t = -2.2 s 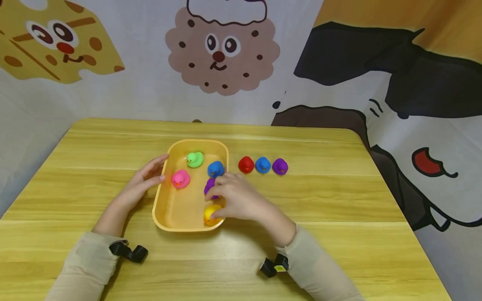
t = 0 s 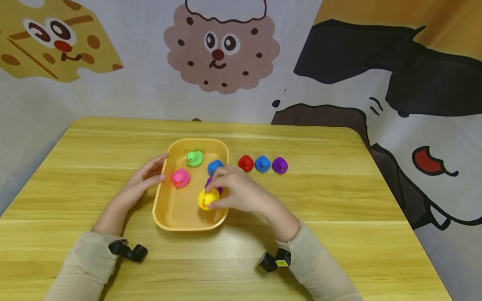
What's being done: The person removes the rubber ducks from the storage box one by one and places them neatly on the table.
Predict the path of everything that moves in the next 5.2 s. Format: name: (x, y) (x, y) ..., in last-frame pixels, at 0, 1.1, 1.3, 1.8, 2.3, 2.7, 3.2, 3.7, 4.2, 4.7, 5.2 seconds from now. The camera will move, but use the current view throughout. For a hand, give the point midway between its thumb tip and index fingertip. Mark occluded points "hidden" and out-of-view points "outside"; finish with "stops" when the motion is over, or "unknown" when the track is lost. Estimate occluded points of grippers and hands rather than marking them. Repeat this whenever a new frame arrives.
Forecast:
yellow rubber duck: (208, 199) (228, 175) (232, 173) (246, 165) (268, 153) (281, 151) (290, 150) (299, 151) (302, 156) (301, 161) (300, 164)
right hand: (208, 202) (232, 178) (236, 175) (249, 166) (273, 155) (285, 151) (296, 149) (304, 151) (306, 154) (306, 159) (305, 163)

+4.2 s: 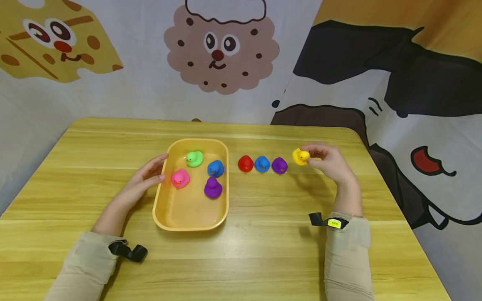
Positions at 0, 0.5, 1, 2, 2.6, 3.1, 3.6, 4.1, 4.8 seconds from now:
yellow rubber duck: (301, 156) (301, 161) (299, 164) stops
right hand: (306, 155) (306, 159) (305, 163) (302, 164) (303, 152) (292, 144) (268, 149) (240, 160) (214, 179)

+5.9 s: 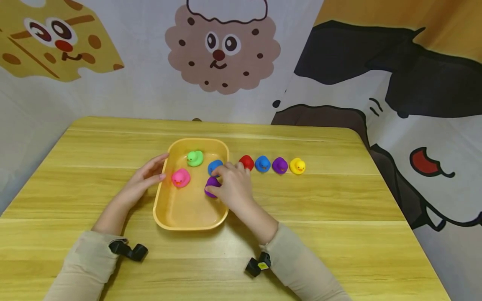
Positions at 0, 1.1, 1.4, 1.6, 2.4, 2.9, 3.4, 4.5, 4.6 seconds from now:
purple rubber duck: (213, 188) (212, 187) (213, 185) (213, 184) (219, 173) (224, 170) (236, 167) (266, 162) (270, 162)
right hand: (209, 183) (209, 182) (209, 180) (209, 179) (216, 169) (221, 165) (234, 165) (269, 163) (271, 163)

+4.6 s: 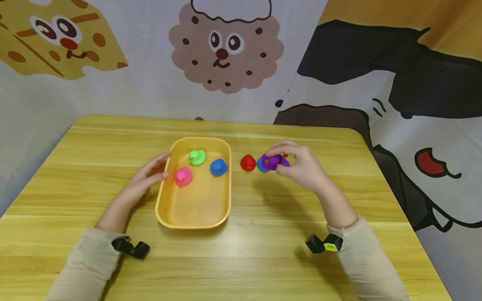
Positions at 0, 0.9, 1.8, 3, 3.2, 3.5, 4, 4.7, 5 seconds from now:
purple rubber duck: (272, 161) (293, 160) (318, 158) (322, 161) (323, 161) (322, 162) (319, 165) stops
right hand: (273, 162) (297, 160) (322, 158) (327, 161) (328, 161) (328, 162) (325, 165) (322, 167) (321, 168)

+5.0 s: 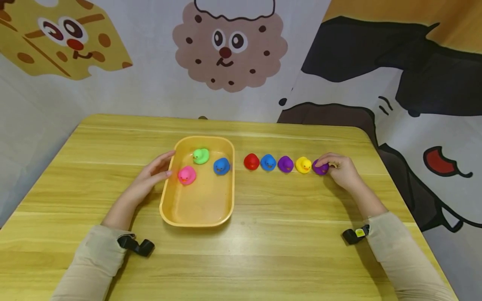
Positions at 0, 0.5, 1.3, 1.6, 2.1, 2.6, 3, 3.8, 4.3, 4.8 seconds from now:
right hand: (325, 167) (326, 166) (321, 153) (311, 151) (285, 154) (247, 165) (219, 174) (193, 177) (187, 174) (185, 175)

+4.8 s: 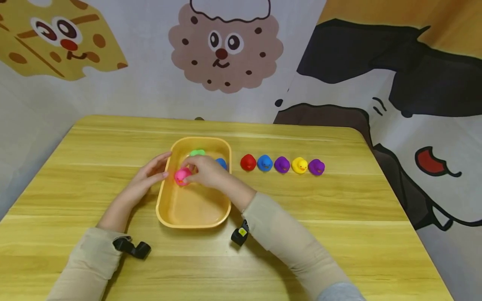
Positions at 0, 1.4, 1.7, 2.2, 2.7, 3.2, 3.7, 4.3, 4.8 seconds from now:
pink rubber duck: (182, 176) (185, 172) (188, 168) (198, 162) (216, 159) (234, 160) (259, 152) (285, 147) (302, 146)
right hand: (182, 176) (184, 171) (188, 167) (199, 163) (217, 160) (238, 160) (265, 153) (293, 148) (309, 148)

